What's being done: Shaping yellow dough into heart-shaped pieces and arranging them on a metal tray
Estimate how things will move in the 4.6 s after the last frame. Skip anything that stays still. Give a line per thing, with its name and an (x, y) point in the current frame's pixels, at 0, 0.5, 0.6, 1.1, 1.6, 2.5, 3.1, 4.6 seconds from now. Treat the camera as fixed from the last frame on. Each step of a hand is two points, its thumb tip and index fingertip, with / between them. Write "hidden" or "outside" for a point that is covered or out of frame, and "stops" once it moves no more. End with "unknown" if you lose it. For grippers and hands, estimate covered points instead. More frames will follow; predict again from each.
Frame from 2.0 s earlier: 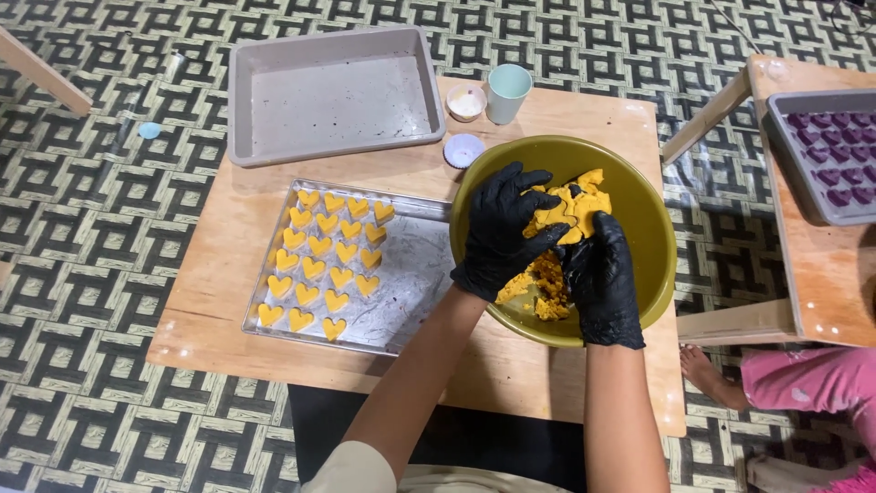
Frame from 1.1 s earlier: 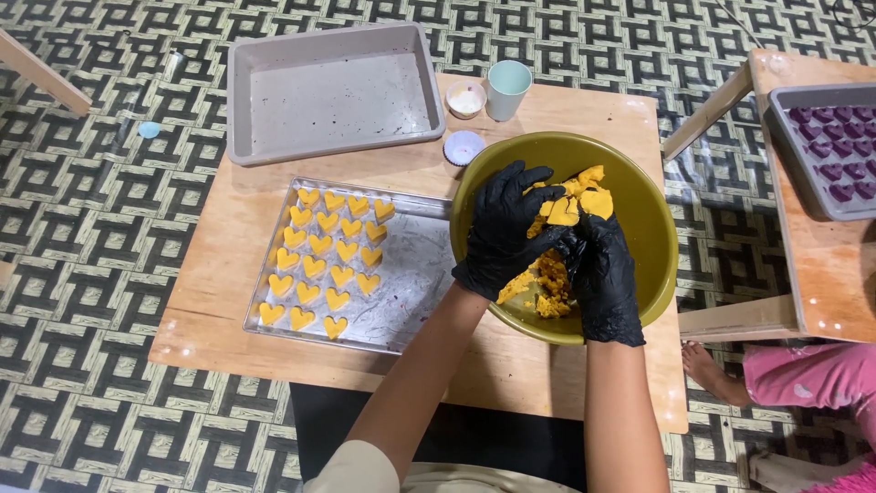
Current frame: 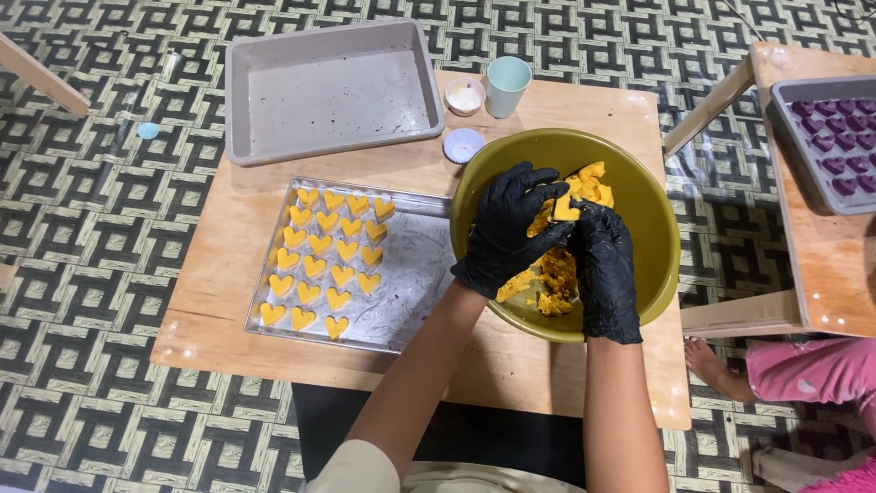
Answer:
right hand: (573, 190)/(574, 189) (577, 205)/(591, 209) (572, 206)/(583, 199) (568, 199)/(563, 204) (572, 196)/(565, 204) (553, 208)/(563, 208) (549, 207)/(555, 205) (560, 208)/(567, 200)

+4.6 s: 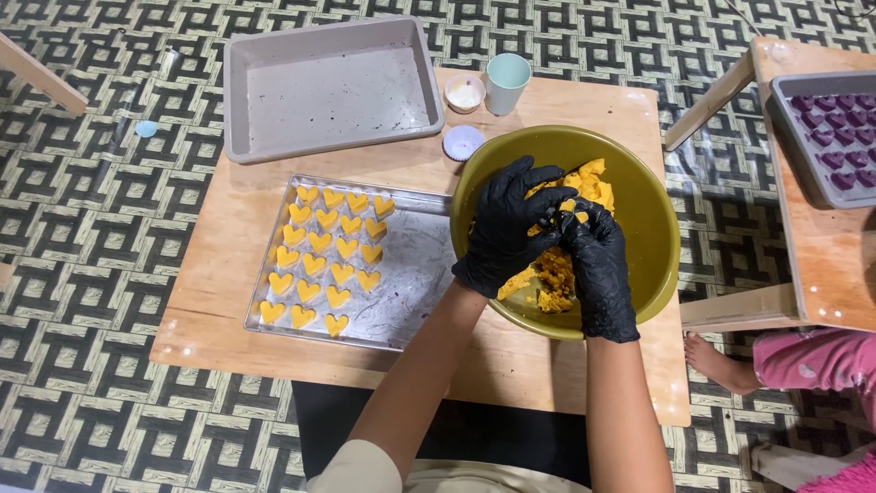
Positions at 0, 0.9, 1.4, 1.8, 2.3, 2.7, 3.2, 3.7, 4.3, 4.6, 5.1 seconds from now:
heart-shaped yellow dough piece: (574, 210) (573, 212) (571, 213) (567, 209) (565, 212) (584, 202) (603, 197) (613, 197) (619, 201) stops
small metal heart cutter: hidden hidden hidden hidden hidden hidden (583, 223) (587, 233) (587, 244) stops
left hand: (563, 227)/(576, 188) (565, 232)/(574, 196) (563, 231)/(571, 197) (565, 226)/(570, 190) (571, 224)/(572, 190) (561, 204)/(546, 165) (584, 240)/(588, 197) (590, 248)/(596, 209) (591, 257)/(599, 218) stops
right hand: (560, 205)/(568, 197) (566, 204)/(565, 200) (561, 203)/(562, 202) (561, 201)/(563, 198) (577, 187)/(557, 193) (585, 205)/(582, 198) (596, 200)/(595, 193) (595, 198)/(597, 189) (590, 201)/(594, 191) (586, 203)/(593, 193) (605, 197)/(599, 201)

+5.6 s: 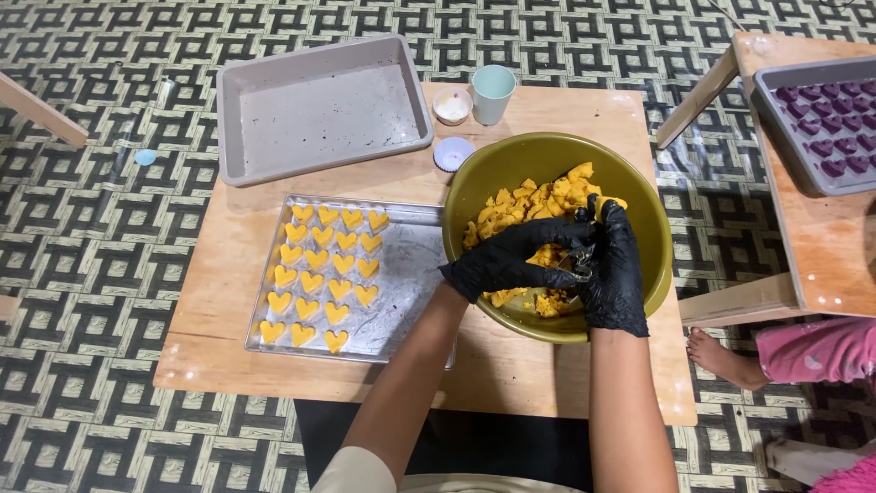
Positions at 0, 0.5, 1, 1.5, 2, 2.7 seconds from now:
heart-shaped yellow dough piece: (609, 204) (607, 204) (608, 203) (608, 204) (571, 206) (579, 213)
small metal heart cutter: (582, 262) (580, 262) (582, 271) (581, 263) (529, 188) (520, 190)
left hand: (581, 280)/(594, 238) (582, 279)/(596, 230) (579, 290)/(590, 248) (582, 281)/(597, 242) (537, 202)/(519, 172) (531, 200)/(512, 174)
right hand: (606, 197)/(589, 204) (603, 194)/(582, 200) (608, 196)/(589, 203) (608, 192)/(586, 203) (563, 214)/(580, 204) (574, 216)/(588, 204)

